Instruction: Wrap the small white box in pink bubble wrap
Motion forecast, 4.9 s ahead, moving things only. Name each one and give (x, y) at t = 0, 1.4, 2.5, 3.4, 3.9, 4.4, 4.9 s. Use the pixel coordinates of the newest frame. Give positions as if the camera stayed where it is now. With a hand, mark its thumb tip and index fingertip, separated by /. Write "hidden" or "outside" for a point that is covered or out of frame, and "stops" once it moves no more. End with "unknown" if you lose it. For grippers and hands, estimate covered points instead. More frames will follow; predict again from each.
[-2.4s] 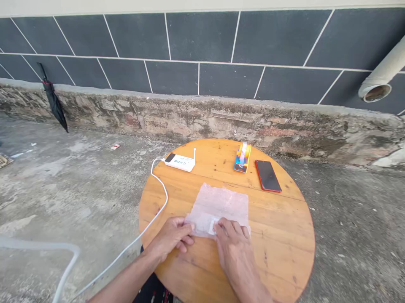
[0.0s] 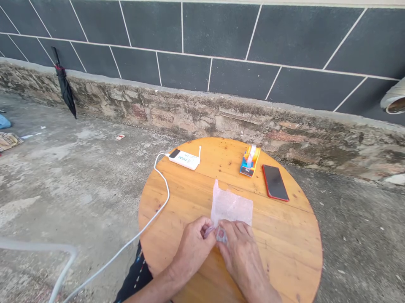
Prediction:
pink bubble wrap sheet: (231, 212) (232, 215) (232, 221) (232, 218) (231, 216) stops
left hand: (214, 231)/(215, 235) (220, 242)/(224, 249) (212, 249)/(225, 252) (218, 237)/(222, 248) (219, 238)/(225, 247) (219, 237)/(225, 245) (212, 238)/(227, 230)
right hand: (225, 239)/(218, 227) (236, 248)/(230, 225) (240, 238)/(242, 252) (234, 236)/(237, 250) (230, 237)/(229, 243) (227, 241)/(221, 234) (227, 245)/(220, 233)

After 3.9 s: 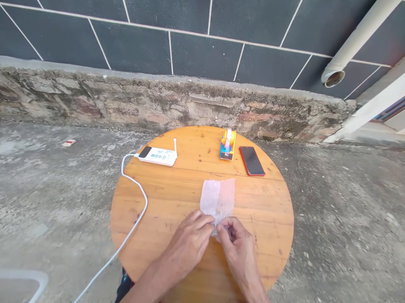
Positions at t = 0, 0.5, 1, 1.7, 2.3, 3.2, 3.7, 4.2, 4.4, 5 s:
left hand: (208, 230)/(215, 236) (208, 229)/(215, 234) (202, 232)/(215, 219) (203, 231)/(217, 208) (206, 227)/(214, 205) (204, 231)/(218, 209) (204, 231)/(221, 222) (205, 230)/(220, 226) (207, 228)/(221, 224) (210, 231)/(223, 223)
right hand: (219, 225)/(219, 230) (217, 230)/(209, 225) (217, 233)/(209, 225) (215, 234)/(209, 211) (217, 237)/(211, 206) (225, 204)/(220, 210) (215, 204)/(214, 211) (229, 212)/(220, 210) (225, 221)/(215, 216) (221, 232)/(216, 218)

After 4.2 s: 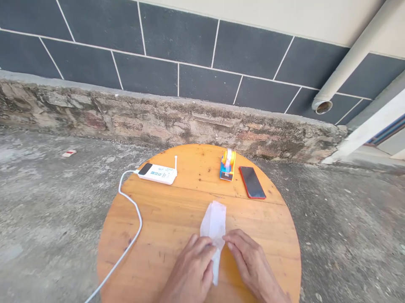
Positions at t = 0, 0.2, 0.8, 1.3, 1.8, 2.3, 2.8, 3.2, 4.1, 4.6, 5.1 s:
small white box: hidden hidden hidden hidden hidden hidden hidden (208, 280) (207, 272) (205, 271) (203, 273)
pink bubble wrap sheet: (214, 231) (214, 232) (213, 233) (212, 233) (213, 236) (213, 240) (212, 246) (209, 250) (207, 250) (206, 245) (205, 250)
left hand: (203, 264)/(220, 259) (205, 262)/(221, 257) (209, 265)/(223, 256) (209, 265)/(223, 257) (208, 267)/(224, 262) (207, 273)/(224, 269) (204, 267)/(220, 274) (207, 249)/(214, 269) (194, 277)/(213, 253) (200, 269)/(213, 264) (196, 235)/(200, 242)
right hand: (230, 242)/(220, 240) (226, 254)/(215, 247) (221, 267)/(216, 248) (220, 264)/(214, 246) (218, 290)/(219, 252) (222, 289)/(217, 258) (216, 287)/(211, 259) (213, 269)/(206, 258) (212, 259)/(210, 267) (205, 286)/(201, 257) (211, 283)/(203, 263)

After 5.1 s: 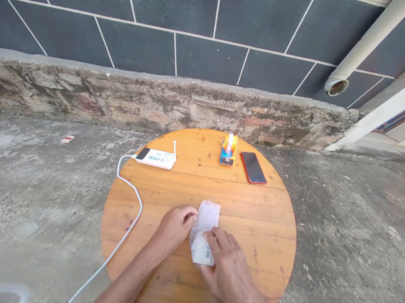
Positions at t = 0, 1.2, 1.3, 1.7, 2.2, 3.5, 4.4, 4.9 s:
small white box: (202, 251) (206, 236) (207, 233) (208, 226) stops
pink bubble wrap sheet: (204, 231) (206, 226) (207, 224) stops
left hand: (195, 217)/(200, 223) (200, 228)/(210, 219) (202, 223)/(209, 222) (204, 215)/(208, 210) (203, 216)/(206, 204) (202, 214)/(205, 214) (201, 216)/(204, 209) (201, 214)/(203, 210)
right hand: (210, 259)/(202, 242) (205, 239)/(201, 222) (205, 235)/(204, 217) (210, 224)/(213, 213) (216, 217)/(217, 205) (219, 199)/(216, 206) (209, 199)/(212, 204) (210, 200)/(212, 208)

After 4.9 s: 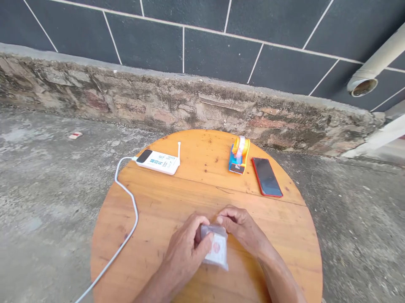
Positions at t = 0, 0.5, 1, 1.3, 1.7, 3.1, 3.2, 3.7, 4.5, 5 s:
small white box: (215, 248) (216, 247) (217, 247) (217, 247) (217, 248) (219, 228) stops
pink bubble wrap sheet: (215, 245) (215, 245) (216, 246) (217, 246) (216, 247) (217, 228) (217, 228) (218, 228) (217, 229) (216, 231)
left hand: (205, 234)/(208, 228) (207, 233)/(208, 224) (207, 233)/(210, 227) (207, 229)/(210, 225) (206, 229)/(210, 224) (208, 234)/(204, 207) (209, 235)/(205, 207) (210, 235)/(206, 207) (202, 227)/(201, 206) (192, 224)/(196, 213)
right hand: (217, 217)/(218, 227) (217, 226)/(218, 240) (222, 235)/(223, 248) (227, 236)/(223, 247) (225, 239)/(221, 252) (226, 243)/(223, 207) (228, 243)/(225, 205) (228, 241)/(221, 209) (223, 245)/(218, 209) (242, 213)/(237, 206)

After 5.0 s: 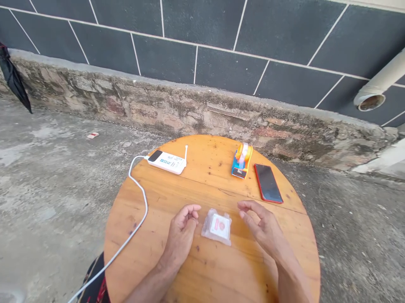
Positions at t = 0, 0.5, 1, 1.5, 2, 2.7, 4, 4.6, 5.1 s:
small white box: (219, 226) (220, 226) (217, 232) (217, 233) (218, 232) (218, 232) (218, 232) (218, 232) (219, 240)
left hand: (195, 219)/(200, 210) (207, 243)/(211, 202) (204, 244)/(213, 207) (206, 237)/(210, 207) (206, 239)/(212, 207) (205, 238)/(211, 208) (205, 243)/(213, 207) (208, 236)/(216, 218) (207, 244)/(217, 214)
right hand: (242, 213)/(238, 206) (224, 245)/(222, 207) (228, 238)/(225, 216) (225, 233)/(223, 231) (225, 245)/(222, 222) (223, 252)/(222, 212) (227, 234)/(225, 229) (227, 224)/(224, 231) (233, 216)/(232, 223)

